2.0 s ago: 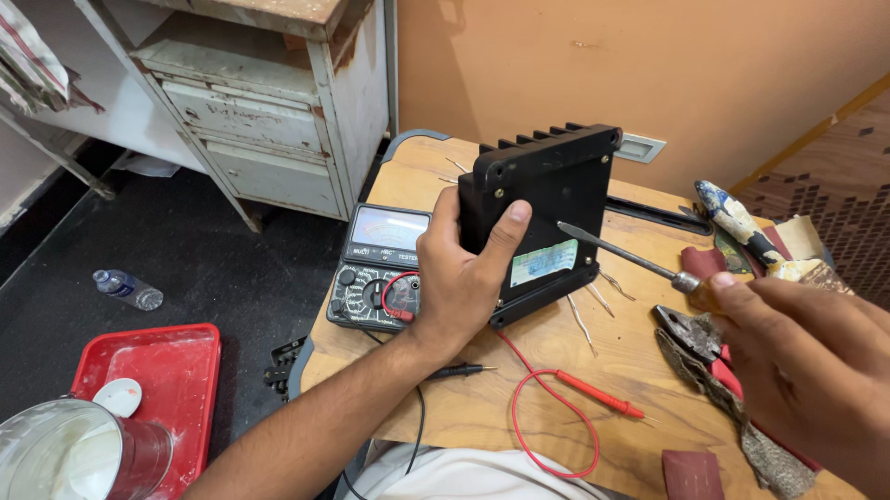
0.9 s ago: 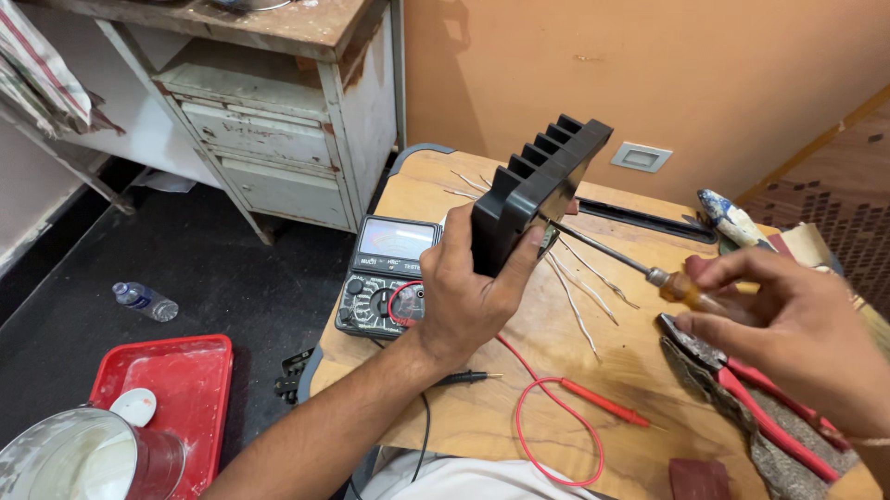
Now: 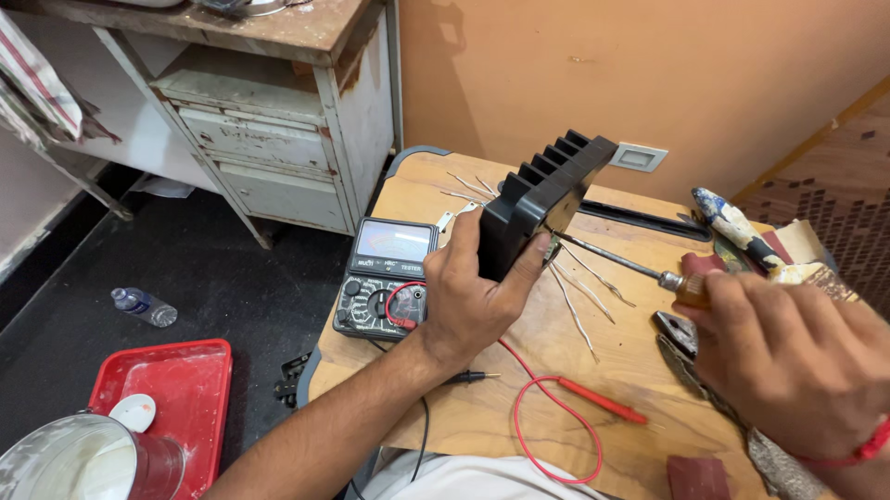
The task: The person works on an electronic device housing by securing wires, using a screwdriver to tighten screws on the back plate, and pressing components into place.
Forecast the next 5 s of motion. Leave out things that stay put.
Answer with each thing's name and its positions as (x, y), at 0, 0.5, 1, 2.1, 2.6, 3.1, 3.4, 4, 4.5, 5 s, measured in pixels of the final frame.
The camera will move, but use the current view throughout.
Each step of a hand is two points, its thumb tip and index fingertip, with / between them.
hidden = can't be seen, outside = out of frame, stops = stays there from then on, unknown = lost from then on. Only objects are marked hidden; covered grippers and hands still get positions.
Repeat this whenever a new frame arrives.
black finned device housing: (542, 204) (548, 213) (548, 210) (530, 196) (540, 206) (549, 207) (480, 187) (382, 150) (376, 152) (383, 158)
amber-handled screwdriver: (673, 282) (654, 306) (650, 319) (640, 283) (644, 307) (651, 309) (682, 285) (565, 252) stops
left hand: (546, 241)/(506, 219) (550, 252)/(511, 228) (548, 256)/(510, 226) (530, 231)/(493, 213) (542, 244)/(503, 217) (542, 240)/(506, 215) (445, 171)/(439, 160) (325, 142)/(336, 129) (320, 146)/(326, 138) (330, 151)/(338, 143)
right hand: (693, 309)/(710, 286) (657, 338)/(675, 316) (659, 339)/(662, 337) (666, 313)/(682, 293) (658, 336)/(678, 306) (677, 308)/(659, 329) (679, 306)/(702, 282) (548, 246)/(557, 237) (466, 232)/(469, 220) (489, 208)/(490, 204)

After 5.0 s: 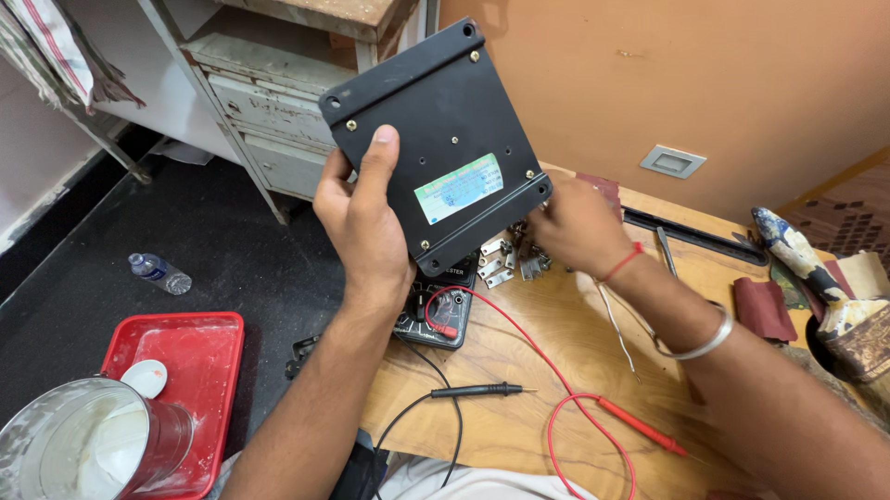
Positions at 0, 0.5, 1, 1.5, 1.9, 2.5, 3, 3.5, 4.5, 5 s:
black finned device housing: (437, 146) (581, 211) (650, 301) (641, 300) (646, 294) (623, 283) stops
small metal screw: hidden (701, 232) (643, 286) hidden hidden hidden (621, 280) stops
left hand: (381, 134)/(387, 125) (529, 180)/(530, 170) (620, 254)/(617, 253) (618, 259)/(608, 261) (628, 263)/(612, 256) (601, 244)/(595, 242) (602, 245)/(596, 240) (606, 247)/(596, 245) stops
right hand: (531, 206)/(531, 202) (722, 216)/(737, 223) (660, 284)/(664, 280) (644, 302)/(653, 295) (643, 297)/(658, 286) (619, 276)/(634, 266) (627, 290)/(633, 273) (632, 290)/(637, 279) (630, 293)/(634, 275) (634, 268)/(656, 292)

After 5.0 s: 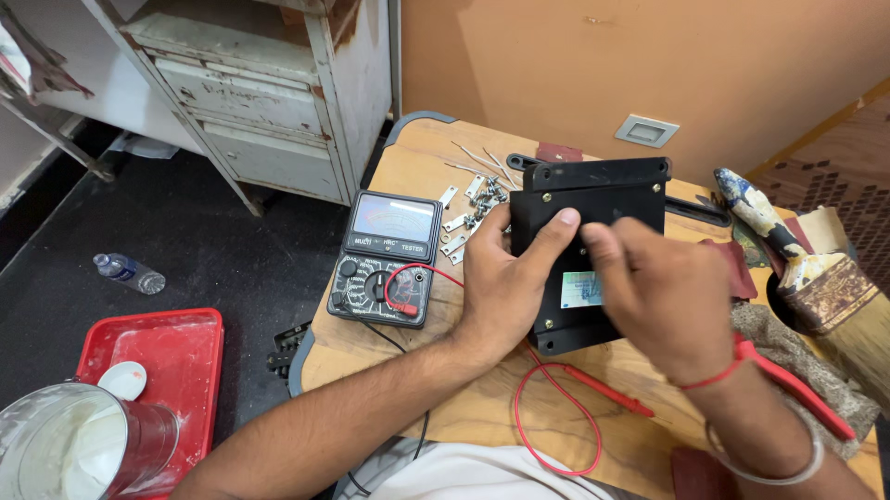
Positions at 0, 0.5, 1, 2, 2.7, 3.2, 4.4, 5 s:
black finned device housing: (587, 253) (588, 248) (586, 230) (528, 178) (522, 178) (521, 178) (542, 171) (550, 172)
amber-handled screwdriver: hidden hidden hidden (738, 237) (642, 256) (648, 261) (647, 283) (671, 260)
small metal screw: (583, 251) hidden hidden (519, 184) (520, 192) (526, 193) hidden hidden
left hand: (568, 218)/(556, 218) (573, 221)/(557, 223) (570, 216)/(551, 213) (495, 158)/(487, 152) (500, 161)/(489, 159) (509, 166)/(491, 168) (541, 182)/(502, 188) (548, 186)/(507, 194)
right hand: (595, 235)/(618, 258) (592, 259)/(599, 248) (586, 257)/(600, 253) (795, 304)/(801, 272) (706, 315)/(695, 261) (709, 318)/(700, 264) (684, 298)/(677, 312) (695, 296)/(714, 275)

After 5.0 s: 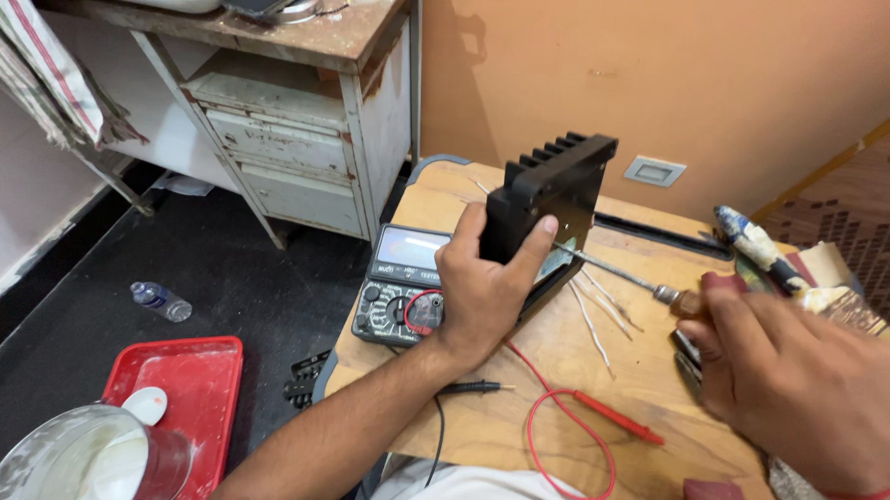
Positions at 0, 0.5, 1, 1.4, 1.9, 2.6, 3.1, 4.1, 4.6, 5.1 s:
black finned device housing: (549, 215) (549, 233) (555, 238) (555, 238) (557, 229) (546, 223) (547, 213) (540, 208) (554, 201) (442, 172)
amber-handled screwdriver: (667, 294) (693, 279) (667, 299) (666, 304) (671, 311) (662, 297) (663, 310) (662, 286) (655, 310) (657, 292)
small metal screw: hidden (542, 238) (548, 242) (547, 245) hidden hidden hidden hidden hidden (433, 187)
left hand: (548, 228)/(512, 234) (534, 213)/(519, 217) (536, 218)/(523, 219) (539, 220)/(524, 223) (553, 229)/(527, 224) (548, 224)/(518, 229) (550, 227)/(513, 234) (544, 217)/(510, 230) (552, 222)/(521, 227) (377, 159)/(392, 154)
right hand: (692, 329)/(710, 309) (716, 315)/(727, 276) (692, 323)/(710, 302) (696, 321)/(708, 297) (700, 334)/(714, 306) (698, 334)/(706, 314) (677, 336)/(696, 292) (685, 313)/(706, 294) (696, 300)/(678, 343) (658, 312)/(691, 312)

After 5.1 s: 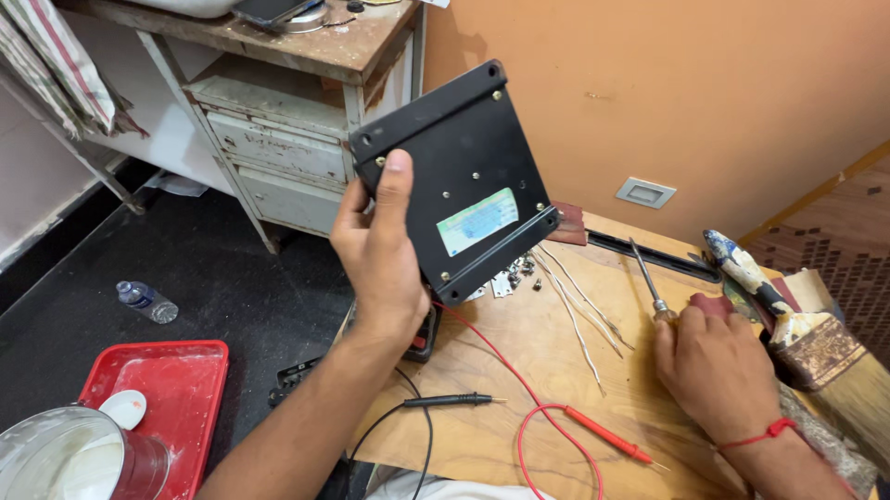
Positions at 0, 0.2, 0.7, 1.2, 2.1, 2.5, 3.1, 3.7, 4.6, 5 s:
black finned device housing: (456, 181) (430, 176) (471, 167) (551, 213) (573, 244) (570, 261) (561, 294) (567, 301) (555, 292) (557, 295)
amber-handled screwdriver: (661, 308) (649, 307) (632, 390) stops
small metal screw: (446, 194) (414, 187) (435, 178) (498, 225) hidden hidden hidden hidden hidden hidden
small green circuit board with wires: hidden hidden hidden hidden hidden (645, 293) (587, 313) (575, 312) (559, 311) (562, 317)
left hand: (393, 165)/(407, 160) (353, 154)/(377, 148) (365, 144)/(414, 136) (432, 168)/(504, 160) (549, 251)/(567, 232) (531, 260)/(561, 243) (531, 249)/(560, 263) (532, 245)/(566, 263) (515, 239)/(540, 255) (522, 248)/(543, 255)
right hand: (660, 329)/(694, 330) (645, 322)/(681, 319) (479, 317)/(475, 266) (690, 316)/(603, 246) (566, 362)/(556, 313) (619, 307)/(643, 256) (584, 332)/(603, 326) (599, 357)/(588, 330) (619, 298)/(615, 280) (579, 340)/(587, 305)

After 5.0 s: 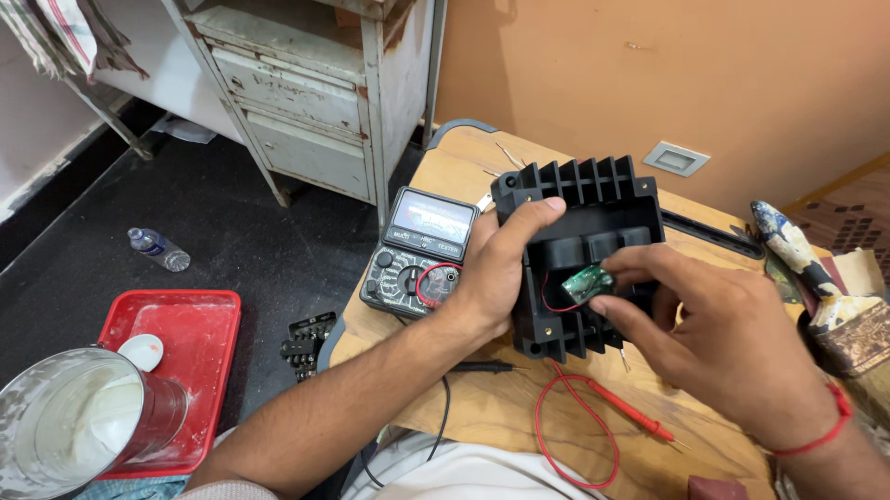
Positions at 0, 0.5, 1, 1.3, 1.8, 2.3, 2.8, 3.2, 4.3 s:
black finned device housing: (584, 258) (569, 239) (568, 232) (568, 240) (556, 236) (559, 236) (559, 232) (566, 236) (566, 244)
small green circuit board with wires: (587, 283) (574, 278) (581, 274) (569, 276) (579, 262) (563, 275) (541, 286) stops
left hand: (549, 205)/(571, 214) (549, 209)/(561, 220) (559, 210)/(561, 201) (547, 202)/(557, 215) (534, 193)/(549, 212) (534, 194)/(548, 214) (515, 199)/(541, 202) (521, 201)/(546, 207) (528, 207)/(549, 215)
right hand: (605, 308)/(616, 270) (595, 299)/(607, 279) (603, 319)/(581, 300) (585, 320)/(566, 303) (592, 278)/(603, 262) (587, 266)/(603, 261) (564, 279)/(567, 263) (596, 307)/(602, 262) (564, 306)/(571, 284)

